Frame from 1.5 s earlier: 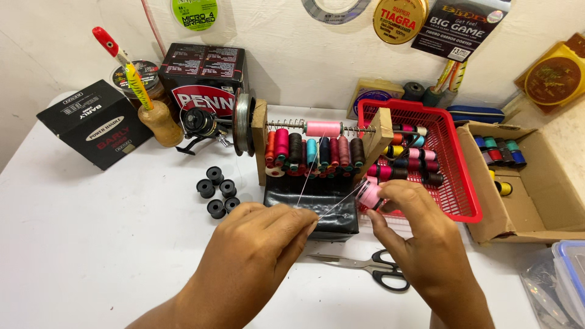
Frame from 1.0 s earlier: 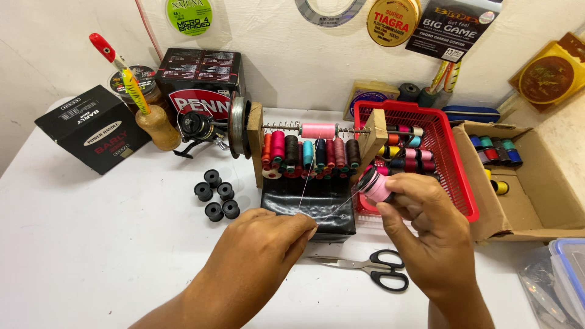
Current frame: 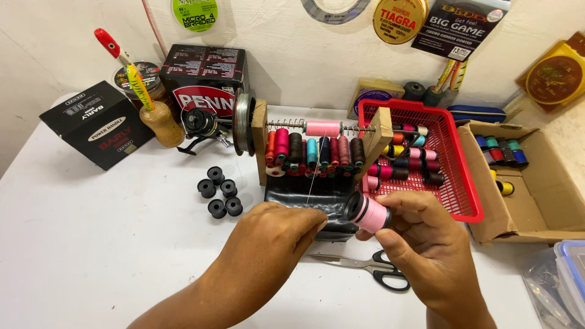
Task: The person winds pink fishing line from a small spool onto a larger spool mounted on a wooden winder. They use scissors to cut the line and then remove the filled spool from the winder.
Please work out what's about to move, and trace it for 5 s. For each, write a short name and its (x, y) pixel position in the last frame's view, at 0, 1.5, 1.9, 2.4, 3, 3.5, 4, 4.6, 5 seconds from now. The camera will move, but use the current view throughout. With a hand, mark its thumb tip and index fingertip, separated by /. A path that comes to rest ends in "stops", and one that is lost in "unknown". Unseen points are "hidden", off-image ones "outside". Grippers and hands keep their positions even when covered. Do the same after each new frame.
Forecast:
small black spool with pink thread: (367, 213) (382, 191) (376, 204) (356, 244) (364, 210) (376, 202) (367, 218) (336, 283) (352, 223)
left hand: (319, 225)/(313, 234) (313, 237)/(315, 237) (315, 229)/(313, 236) (316, 220)/(313, 226) (312, 230)/(315, 222) (317, 238)/(321, 232) (322, 232)/(324, 234) (311, 224)/(319, 216) (300, 226)/(305, 226)
right hand: (381, 235)/(381, 202) (383, 217)/(399, 188) (381, 233)/(393, 199) (373, 272)/(370, 232) (368, 234)/(372, 206) (378, 228)/(392, 196) (378, 246)/(387, 211) (353, 304)/(344, 271) (355, 247)/(355, 222)

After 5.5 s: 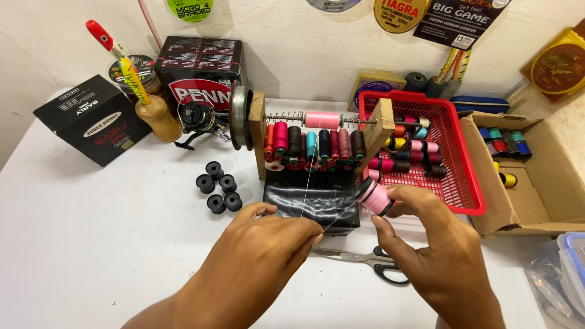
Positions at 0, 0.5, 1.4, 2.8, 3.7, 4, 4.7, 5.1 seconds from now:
small black spool with pink thread: (375, 197) (374, 213) (352, 238) (400, 200) (377, 271) (368, 223) (394, 189) (407, 181)
left hand: (315, 239)/(314, 241) (318, 230)/(310, 240) (301, 218)/(303, 213) (318, 235)/(307, 248) (328, 181)/(328, 182) (324, 187)/(326, 184) (330, 231)/(333, 226) (332, 230)/(333, 231)
right hand: (378, 223)/(390, 192) (382, 242)/(394, 206) (366, 263)/(362, 240) (406, 230)/(422, 195) (393, 289)/(385, 260) (376, 249)/(374, 223) (401, 214)/(408, 190) (412, 206)/(422, 181)

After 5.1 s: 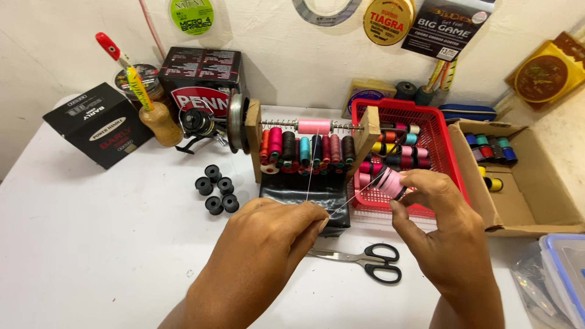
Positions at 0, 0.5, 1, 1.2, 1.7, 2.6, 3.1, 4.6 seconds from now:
small black spool with pink thread: (390, 183) (398, 188) (385, 201) (380, 206) (352, 239) (379, 188) (382, 195) (386, 187)
left hand: (319, 226)/(320, 227) (333, 221)/(322, 229) (333, 207)/(330, 212) (334, 200)/(330, 206) (327, 178)/(326, 177) (332, 221)/(329, 222) (333, 215)/(329, 225) (334, 220)/(327, 223)
right hand: (395, 206)/(403, 182) (403, 213)/(418, 185) (398, 225)/(405, 193) (394, 228)/(398, 196) (367, 258)/(362, 233) (385, 211)/(390, 189) (391, 217)/(399, 190) (391, 211)/(405, 186)

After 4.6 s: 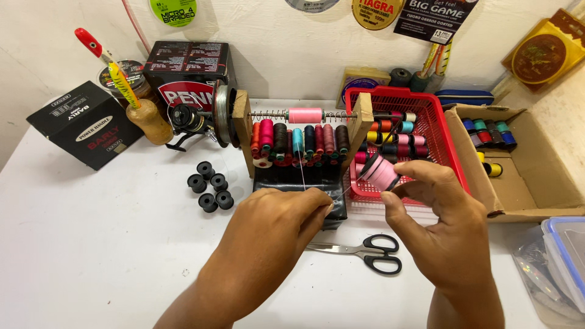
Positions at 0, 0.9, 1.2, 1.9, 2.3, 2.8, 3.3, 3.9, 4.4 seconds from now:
small black spool with pink thread: (379, 174) (352, 209) (371, 181) (377, 188) (353, 220) (368, 192) (394, 172) (391, 181) (360, 229)
left hand: (327, 210)/(319, 214) (308, 180)/(311, 174) (314, 209)/(314, 210) (326, 204)/(316, 216) (320, 194)/(319, 197) (314, 199)/(317, 192) (324, 213)/(318, 217) (329, 206)/(317, 219) (325, 187)/(325, 188)
right hand: (386, 198)/(399, 172) (359, 234)/(360, 210) (376, 206)/(383, 183) (384, 215)/(396, 183) (370, 244)/(368, 211) (372, 213)/(372, 187) (399, 196)/(414, 171) (399, 207)/(414, 178) (378, 251)/(371, 217)

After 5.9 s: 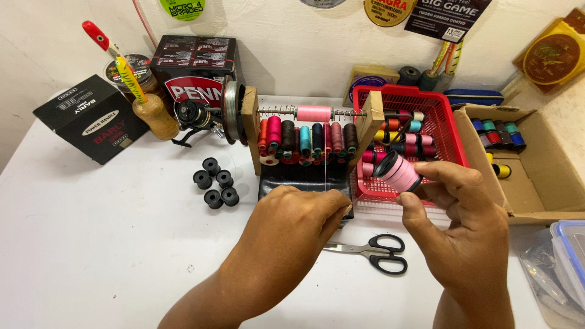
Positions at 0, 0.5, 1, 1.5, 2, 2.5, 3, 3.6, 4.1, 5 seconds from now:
small black spool with pink thread: (398, 174) (393, 188) (370, 232) (388, 183) (399, 181) (376, 216) (371, 193) (378, 189) (371, 195) (373, 195)
left hand: (347, 209)/(334, 221) (344, 204)/(331, 215) (335, 183)/(334, 184) (345, 199)/(347, 198) (351, 210)/(346, 216) (352, 198)/(350, 198) (349, 198)/(351, 195) (361, 205)/(362, 171) (356, 207)/(366, 172) (362, 215)/(369, 172)
right hand: (405, 198)/(420, 171) (404, 212)/(416, 181) (390, 252)/(382, 220) (395, 205)/(399, 180) (405, 208)/(419, 176) (396, 239)/(394, 207) (378, 218)/(379, 194) (381, 214)/(393, 179) (378, 219)/(374, 184) (391, 213)/(383, 178)

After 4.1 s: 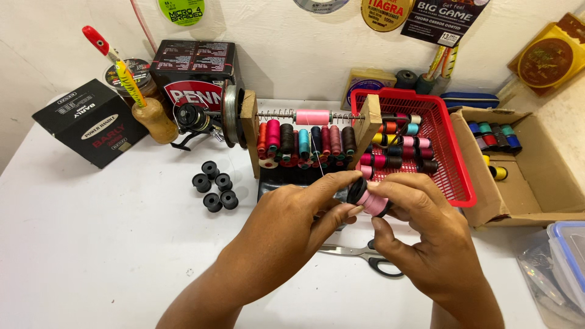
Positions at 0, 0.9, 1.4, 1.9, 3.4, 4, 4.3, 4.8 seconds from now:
small black spool with pink thread: (369, 197) (371, 198) (369, 197) (372, 197) (372, 196) (371, 192) (360, 206) (374, 189)
left hand: (354, 209)/(363, 175) (360, 217)/(367, 175) (359, 214)/(357, 183) (358, 213)/(358, 181) (362, 219)/(361, 177) (347, 208)/(352, 184) (335, 184)/(336, 183) (356, 205)/(357, 198)
right hand: (376, 221)/(372, 187) (389, 215)/(380, 180) (378, 217)/(369, 189) (387, 219)/(382, 181) (386, 214)/(378, 183) (379, 214)/(383, 181) (364, 223)/(359, 202) (376, 207)/(375, 181)

